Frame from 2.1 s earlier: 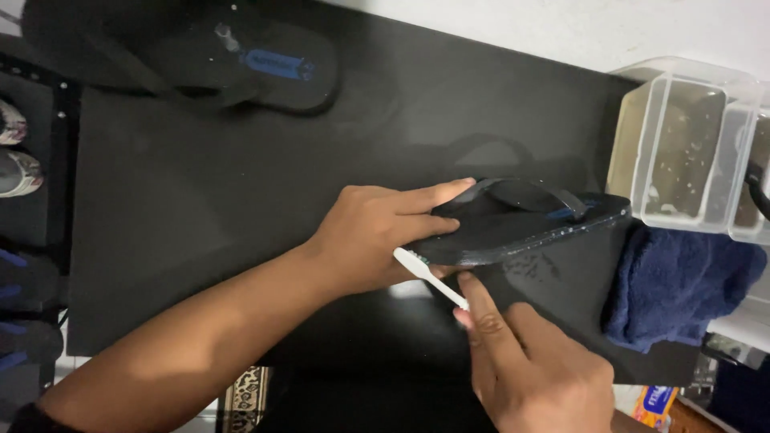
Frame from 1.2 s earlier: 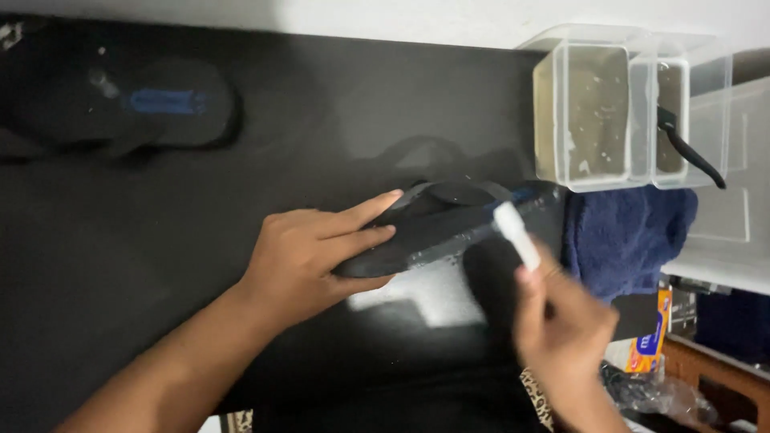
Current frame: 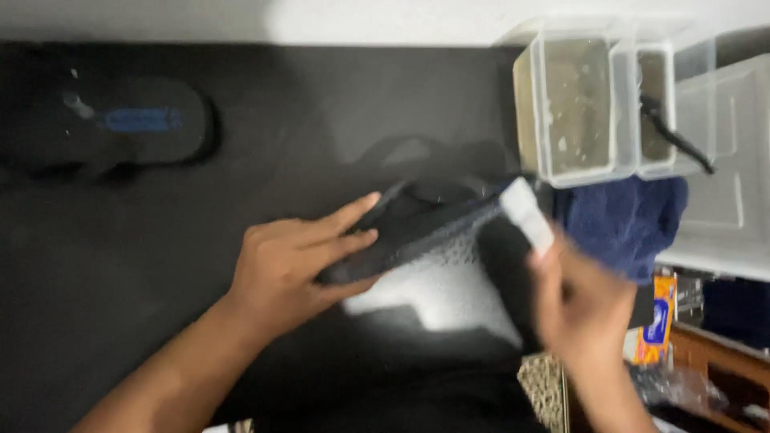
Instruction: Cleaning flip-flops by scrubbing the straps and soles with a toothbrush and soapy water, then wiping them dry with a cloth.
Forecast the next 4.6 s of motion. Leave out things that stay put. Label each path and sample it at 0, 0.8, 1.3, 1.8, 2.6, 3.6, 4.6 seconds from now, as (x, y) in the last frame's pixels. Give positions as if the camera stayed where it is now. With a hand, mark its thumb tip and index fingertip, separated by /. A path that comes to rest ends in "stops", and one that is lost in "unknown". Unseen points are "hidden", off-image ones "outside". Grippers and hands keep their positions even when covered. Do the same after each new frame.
white and green toothbrush: (534, 229) (648, 150) stops
black scrub brush: (674, 135) (674, 135) (682, 93) (682, 95) (752, 67) outside (648, 183)
right hand: (545, 256)/(540, 233) (660, 113)/(666, 144) (658, 110)/(670, 104) (645, 106)/(656, 112) (717, 91)/(704, 98) (724, 83)/(737, 66) (594, 197)/(598, 183)

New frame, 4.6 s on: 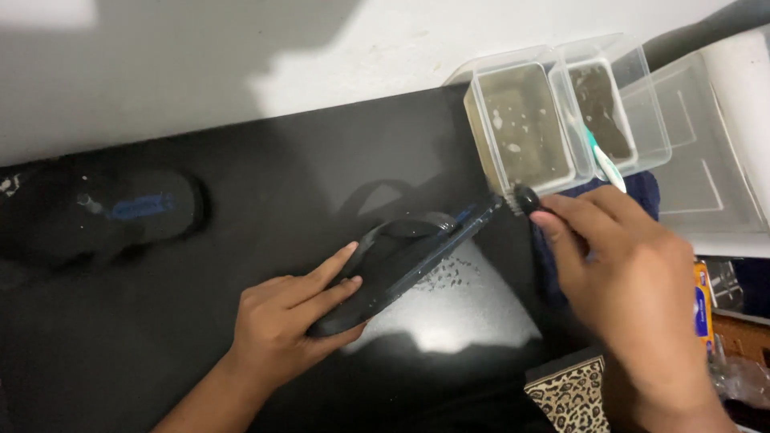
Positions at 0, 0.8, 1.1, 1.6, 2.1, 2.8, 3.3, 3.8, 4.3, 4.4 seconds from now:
black flip-flop with blue logo: (402, 262) (399, 265) (399, 264) (394, 254) (382, 237) (400, 217) (395, 217) (396, 216) (393, 244) (397, 243)
black scrub brush: (535, 208) (485, 219) (461, 240) (457, 219) (420, 230) (409, 256) (337, 346) (436, 200) (434, 230) (459, 192)
left hand: (368, 308)/(355, 284) (368, 312)/(352, 291) (368, 312)/(354, 288) (364, 297)/(345, 279) (362, 305)/(336, 269) (372, 308)/(361, 259) (331, 300)/(357, 261) (369, 313)/(360, 261) (363, 321)/(349, 274) (360, 324)/(351, 274)
right hand: (543, 212)/(545, 198) (515, 238)/(496, 227) (502, 265)/(475, 250) (468, 225)/(471, 204) (450, 245)/(433, 231) (423, 267)/(426, 242) (339, 356)/(340, 332) (441, 210)/(448, 191) (448, 233)/(447, 216) (468, 204)/(472, 191)

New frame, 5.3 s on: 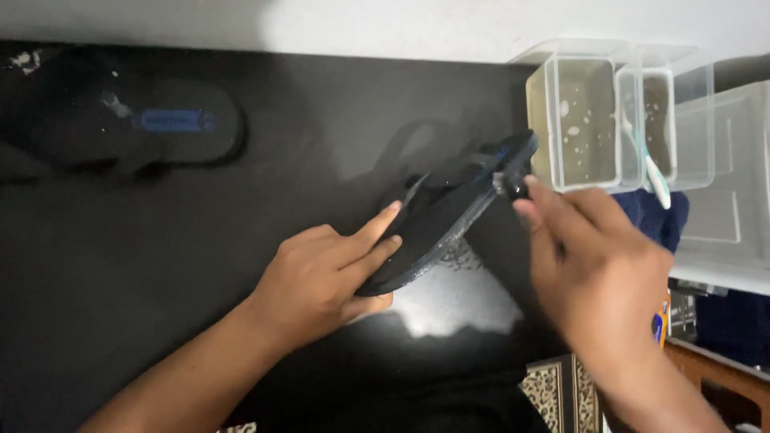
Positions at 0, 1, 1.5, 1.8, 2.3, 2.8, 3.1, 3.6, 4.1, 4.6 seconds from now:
black flip-flop with blue logo: (445, 214) (437, 187) (403, 219) (403, 222) (399, 219) (397, 218) (404, 203) (432, 203) (437, 207) (438, 205)
black scrub brush: (517, 188) (466, 198) (445, 285) (405, 327) (399, 353) (393, 333) (478, 235) (533, 169) (561, 129) (517, 164)
left hand: (403, 291)/(392, 243) (384, 285)/(398, 219) (341, 278)/(382, 247) (340, 279)/(383, 241) (338, 273)/(378, 245) (330, 289)/(375, 241) (363, 303)/(372, 230) (375, 279)/(371, 209) (383, 276)/(363, 251) (387, 277)/(362, 253)
right hand: (528, 200)/(532, 180) (490, 204)/(493, 185) (468, 289)/(475, 252) (485, 349)/(444, 257) (545, 392)/(432, 293) (431, 290)/(428, 291) (508, 202)/(527, 236) (554, 176)/(553, 160) (572, 141)/(578, 119) (535, 179)/(533, 158)

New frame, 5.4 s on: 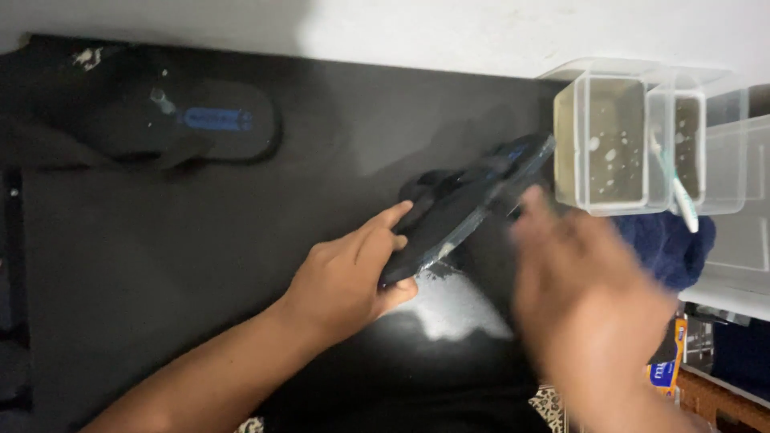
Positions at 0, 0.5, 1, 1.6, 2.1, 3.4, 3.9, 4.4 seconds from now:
black flip-flop with blue logo: (464, 207) (450, 213) (450, 198) (446, 205) (383, 150) (403, 176) (452, 275) (426, 265)
black scrub brush: (515, 207) (527, 201) (558, 196) (695, 157) (711, 178) stops
dark blue cloth: (668, 247) (668, 247) (668, 247) (668, 247) (611, 281) (562, 274) (666, 328) (562, 301)
left hand: (409, 282)/(392, 251) (411, 264)/(408, 247) (395, 259)/(403, 236) (392, 240)/(376, 236) (315, 220)/(275, 192) (344, 232)/(307, 229) (360, 300)/(381, 274) (362, 292)/(386, 261)
right hand: (529, 221)/(527, 197) (543, 213)/(546, 188) (575, 213)/(568, 191) (711, 163)/(717, 144) (564, 318)/(588, 285) (475, 331)/(475, 255) (676, 351)/(658, 365) (465, 388)/(452, 295)

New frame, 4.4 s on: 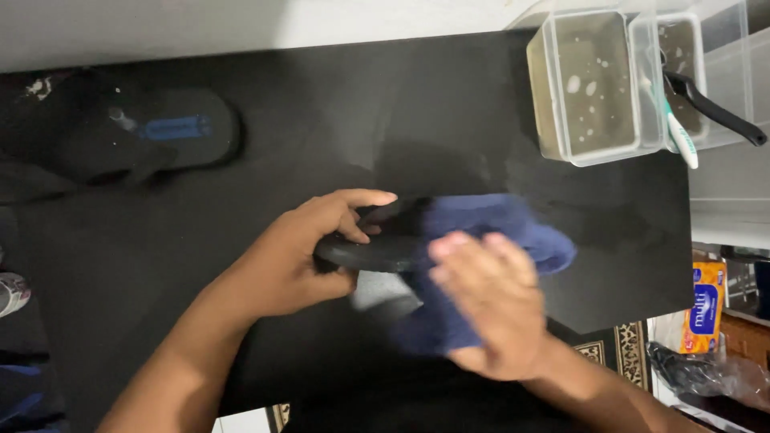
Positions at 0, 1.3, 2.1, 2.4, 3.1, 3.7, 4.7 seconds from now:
black flip-flop with blue logo: (403, 244) (445, 236) (438, 234) (444, 235) (459, 229) (435, 240) (439, 225)
dark blue cloth: (481, 265) (596, 232) (565, 221) (574, 239) (327, 269) (578, 268) (630, 204)
left hand: (344, 278)/(360, 245) (359, 281)/(367, 250) (363, 272)/(368, 249) (368, 270)/(368, 249) (359, 257)/(354, 264) (369, 267)/(389, 242) (374, 251)/(383, 232)
right hand: (454, 360)/(435, 271) (581, 245)/(586, 211) (571, 247)/(564, 216) (578, 247)/(575, 215) (375, 307)/(333, 266) (576, 288)/(584, 271) (591, 234)/(667, 184)

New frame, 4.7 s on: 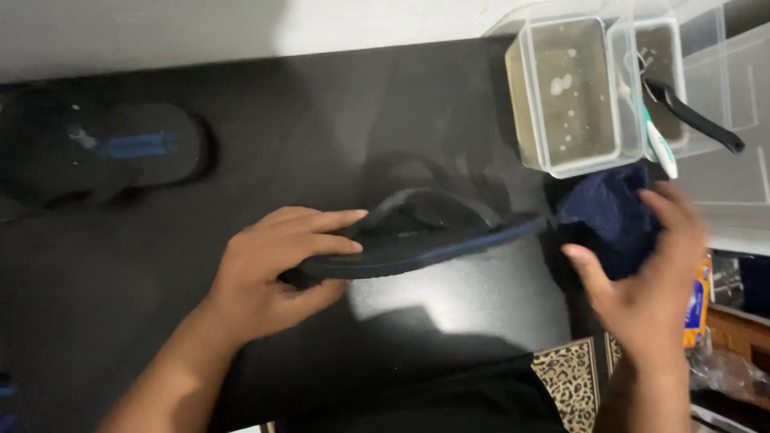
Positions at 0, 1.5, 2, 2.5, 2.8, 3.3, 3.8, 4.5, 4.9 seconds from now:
black flip-flop with blue logo: (415, 243) (399, 230) (386, 236) (388, 236) (389, 237) (395, 233) (394, 228) (391, 230) (402, 247)
white and green toothbrush: (651, 132) (651, 132) (651, 132) (651, 132) (691, 144) (678, 184) (606, 80) (613, 183) (611, 200)
dark blue cloth: (608, 219) (629, 229) (631, 204) (734, 229) stops
left hand: (349, 271)/(356, 252) (403, 271)/(376, 188) (413, 340)/(395, 206) (423, 319)/(413, 203) (430, 273)/(413, 194) (432, 267)/(416, 189) (432, 272)/(417, 191) (432, 285)/(415, 190) (426, 301)/(425, 203)
right hand: (571, 246)/(646, 196) (511, 210)/(479, 189) (582, 231)/(618, 199) (628, 168)/(678, 119) (720, 156)/(719, 125) (719, 207)/(703, 217) (628, 98)/(637, 86) (634, 221)/(644, 212) (635, 238)/(627, 231)

